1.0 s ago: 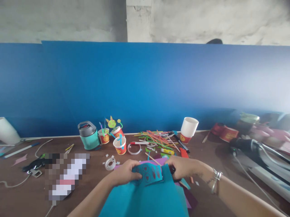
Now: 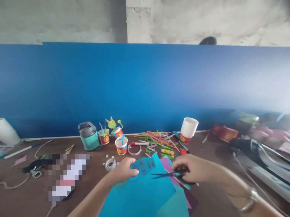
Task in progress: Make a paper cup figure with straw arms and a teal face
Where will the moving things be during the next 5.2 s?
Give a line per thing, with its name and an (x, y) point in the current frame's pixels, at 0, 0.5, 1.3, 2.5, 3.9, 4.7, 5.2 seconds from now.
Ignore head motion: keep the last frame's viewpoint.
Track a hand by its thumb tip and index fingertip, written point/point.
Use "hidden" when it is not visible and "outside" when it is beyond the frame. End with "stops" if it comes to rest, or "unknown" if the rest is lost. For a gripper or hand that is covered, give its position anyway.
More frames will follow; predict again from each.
black-handled scissors: (174, 174) (162, 175) (159, 177) (151, 178) (150, 164) (150, 163) (145, 170)
large teal paper sheet: (138, 193) (141, 198) (142, 200) (136, 205) stops
teal paper cutout with red drawings: hidden hidden (146, 171) (141, 159) (137, 151) (126, 157) (127, 160)
left hand: (137, 173)/(138, 169) (140, 173)/(141, 171) (143, 175)/(142, 173) (142, 162)/(143, 158) (136, 159)/(135, 163) (136, 160)/(135, 169) (139, 164)/(137, 173)
right hand: (187, 176)/(177, 174) (169, 180)/(161, 176) (166, 181)/(167, 181) (158, 183)/(150, 180) (142, 165)/(146, 161) (144, 165)/(145, 165) (138, 175)/(138, 176)

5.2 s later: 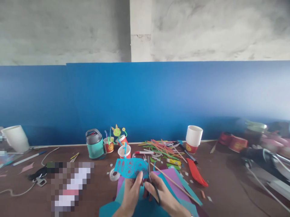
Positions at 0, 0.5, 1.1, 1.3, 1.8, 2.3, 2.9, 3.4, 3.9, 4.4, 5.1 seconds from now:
left hand: (144, 171)/(142, 182) (143, 171)/(144, 172) (142, 172)/(143, 173) (143, 172)/(144, 176) (142, 172)/(143, 176) (140, 171)/(141, 179) (142, 171)/(143, 181) (141, 170)/(141, 169) (142, 171)/(143, 170) (141, 170)/(142, 173) (140, 171)/(141, 173)

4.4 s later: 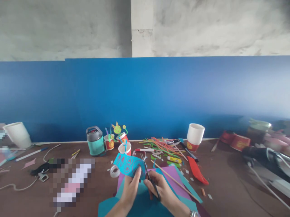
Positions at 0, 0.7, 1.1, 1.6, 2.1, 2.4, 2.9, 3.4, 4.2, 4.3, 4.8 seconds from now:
teal paper cutout with red drawings: (130, 166) (131, 165) (131, 162) (133, 161) (135, 160) (135, 160) (137, 160) stops
left hand: (141, 168)/(143, 170) (141, 168)/(142, 170) (140, 166)/(137, 176) stops

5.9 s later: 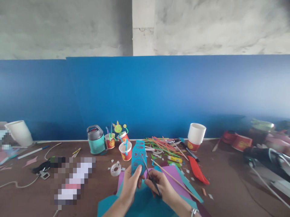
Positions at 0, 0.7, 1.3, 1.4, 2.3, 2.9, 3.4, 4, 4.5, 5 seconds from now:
teal paper cutout with red drawings: (139, 159) (140, 159) (143, 159) (143, 159) (143, 159) (143, 159) (144, 159) (144, 160) (145, 162) (146, 162)
right hand: (142, 183)/(148, 182) (143, 182)/(150, 182) (145, 180)/(146, 180) (145, 179)/(146, 180) (145, 180)/(146, 181) (144, 178)/(149, 181) (145, 179)/(148, 180) (144, 179)/(149, 180) (143, 181)/(146, 174) (144, 180)/(148, 174)

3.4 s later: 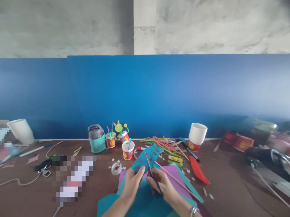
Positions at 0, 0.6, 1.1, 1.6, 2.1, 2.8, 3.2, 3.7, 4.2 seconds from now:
teal paper cutout with red drawings: (144, 159) (145, 160) (146, 161) (146, 162) (147, 162) (147, 163) (146, 165) (145, 165) (143, 163)
right hand: (145, 178)/(148, 179) (145, 178)/(149, 179) (144, 180)/(147, 174) (144, 180)/(148, 173) (145, 180)/(147, 173) (144, 180)/(146, 176) (144, 181)/(150, 185) (144, 181)/(144, 172) (143, 180)/(146, 187)

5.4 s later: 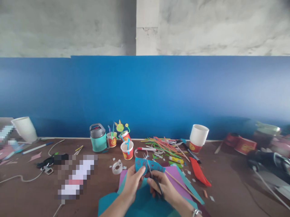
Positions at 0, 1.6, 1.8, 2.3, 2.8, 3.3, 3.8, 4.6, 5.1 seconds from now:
right hand: (146, 179)/(145, 180) (145, 179)/(149, 183) (146, 179)/(148, 183) (145, 180)/(150, 184) (146, 180)/(149, 182) (146, 181)/(150, 184) (147, 180)/(148, 180) (147, 179)/(149, 181) (148, 181)/(147, 179)

